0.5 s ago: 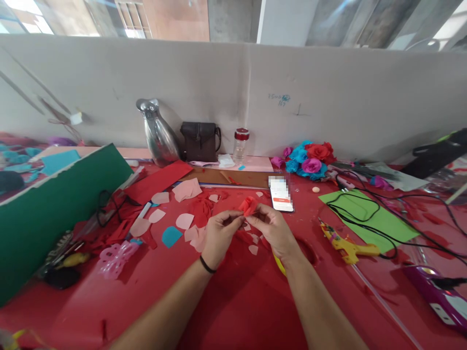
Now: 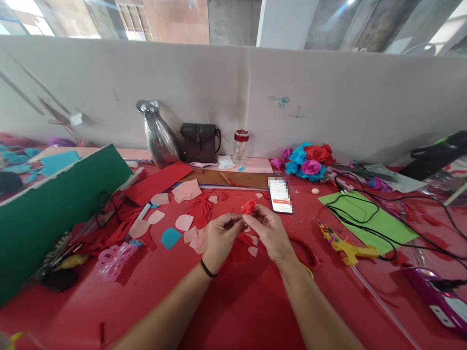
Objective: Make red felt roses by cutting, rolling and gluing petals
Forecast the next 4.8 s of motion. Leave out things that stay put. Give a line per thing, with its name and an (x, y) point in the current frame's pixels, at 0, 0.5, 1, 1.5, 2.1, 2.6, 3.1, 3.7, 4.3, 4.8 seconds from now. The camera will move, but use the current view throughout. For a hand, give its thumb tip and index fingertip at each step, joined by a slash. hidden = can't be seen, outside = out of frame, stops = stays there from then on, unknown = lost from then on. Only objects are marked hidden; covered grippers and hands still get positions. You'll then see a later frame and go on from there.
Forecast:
right hand: (245, 217)/(245, 213) (265, 214)/(265, 199) (248, 216)/(251, 211) (246, 215)/(249, 215) (247, 215)/(251, 210) (263, 208)/(262, 206) (260, 212)/(262, 208) (242, 215)/(244, 216) (248, 214)/(249, 216) (251, 213)/(253, 214)

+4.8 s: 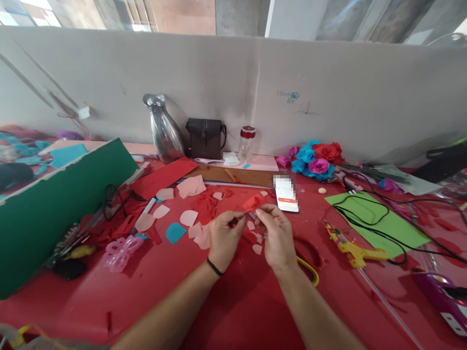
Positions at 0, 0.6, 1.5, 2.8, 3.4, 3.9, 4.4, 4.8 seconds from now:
left hand: (244, 217)/(248, 217) (244, 218)/(249, 218) (246, 218)/(250, 221) (242, 211)/(244, 208) (244, 214)/(241, 211) (246, 214)/(242, 211) stops
right hand: (257, 211)/(259, 212) (252, 213)/(257, 213) (253, 212)/(258, 215) (250, 211)/(248, 210) (245, 214)/(242, 213) (247, 214)/(245, 213) (245, 215)/(243, 213) (257, 212)/(252, 211)

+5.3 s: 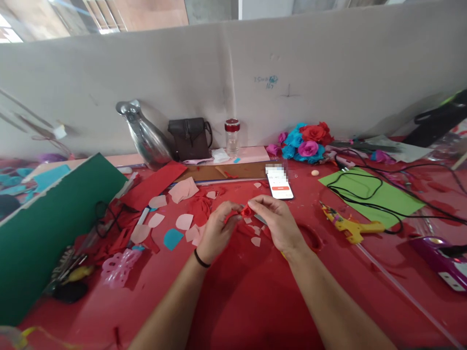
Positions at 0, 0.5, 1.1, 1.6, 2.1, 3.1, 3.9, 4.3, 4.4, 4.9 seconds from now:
red felt rosebud: (247, 211) (248, 215) (243, 209) (245, 208) (242, 204) (241, 202) (233, 212) stops
left hand: (239, 215)/(243, 214) (242, 217)/(242, 220) (238, 213)/(237, 214) (242, 215)/(240, 213) (239, 214)/(237, 210) (234, 209)/(233, 206) (232, 209)/(228, 213) (235, 210)/(229, 215) (235, 210)/(229, 215) (232, 208)/(231, 215)
right hand: (249, 202)/(248, 210) (249, 204)/(252, 214) (250, 201)/(247, 214) (251, 200)/(250, 211) (250, 200)/(249, 210) (238, 212)/(238, 208) (237, 219)/(235, 215) (238, 212)/(241, 216) stops

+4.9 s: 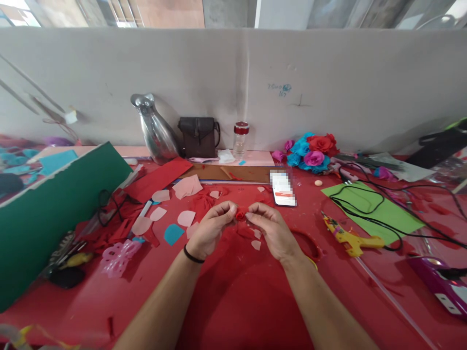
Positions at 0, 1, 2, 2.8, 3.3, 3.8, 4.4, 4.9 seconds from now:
red felt rosebud: (240, 213) (249, 212) (251, 215) (235, 198) (233, 200) (219, 186) (215, 185) (219, 189)
red felt petal: hidden hidden hidden hidden hidden hidden (236, 236) (240, 227)
left hand: (238, 208)/(235, 216) (246, 218)/(243, 218) (248, 221)/(247, 222) (242, 211)/(236, 211) (243, 212)/(240, 213) (226, 197)/(223, 202) (222, 195)/(219, 204) (229, 200)/(224, 204)
right hand: (245, 215)/(248, 219) (253, 206)/(252, 213) (255, 201)/(249, 212) (238, 216)/(236, 217) (238, 215)/(237, 219) (257, 214)/(253, 216) (239, 242)/(241, 238) (246, 232)/(243, 231)

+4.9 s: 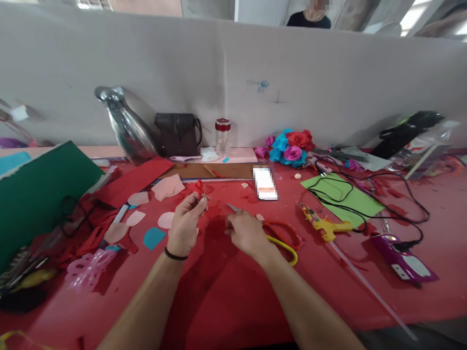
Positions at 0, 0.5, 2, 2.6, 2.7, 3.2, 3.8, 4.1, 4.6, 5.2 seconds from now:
red felt rosebud: (199, 188) (205, 195) (189, 190) (203, 194) (208, 195) (210, 194) (208, 193) (203, 194) (199, 193) (196, 191)
red felt petal: (225, 225) (225, 208) (216, 202) (222, 209) (224, 209) (225, 208) (223, 209) (220, 208) stops
left hand: (210, 199)/(205, 202) (227, 210)/(223, 209) (212, 201)/(207, 203) (223, 209)/(219, 209) (225, 212)/(221, 209) (225, 209)/(218, 209) (225, 210)/(219, 206) (222, 206)/(218, 208) (218, 205)/(216, 207) (218, 204)/(212, 207)
right hand: (231, 229)/(228, 228) (227, 212)/(228, 214) (227, 213)/(225, 204) (225, 209)/(226, 209) (227, 206)/(228, 207) (224, 210)/(225, 212) (225, 208)/(227, 210) (222, 211)/(224, 210) stops

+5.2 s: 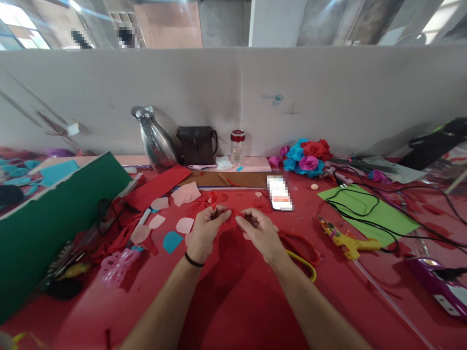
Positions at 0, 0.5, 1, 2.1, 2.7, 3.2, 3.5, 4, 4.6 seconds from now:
red felt rosebud: (213, 198) (217, 200) (217, 199) (229, 200) (236, 206) (239, 210) (240, 209) (236, 209) (227, 212)
red felt petal: (233, 217) (234, 217) (235, 217) (242, 208) (246, 206) (247, 207) (247, 206) (246, 206) (235, 214)
left hand: (233, 212)/(227, 215) (235, 214)/(232, 216) (235, 215)/(232, 216) (232, 208)/(234, 215) (237, 213)/(239, 217) (238, 216)/(238, 219) (238, 216)/(239, 219) (238, 216)/(237, 222) (240, 215)/(237, 213)
right hand: (236, 219)/(239, 220) (237, 220)/(239, 221) (237, 220)/(239, 222) (249, 209)/(251, 210) (251, 208)/(253, 208) (253, 207)/(256, 207) (252, 207)/(256, 207) (253, 206)/(257, 206) (238, 219)/(240, 219)

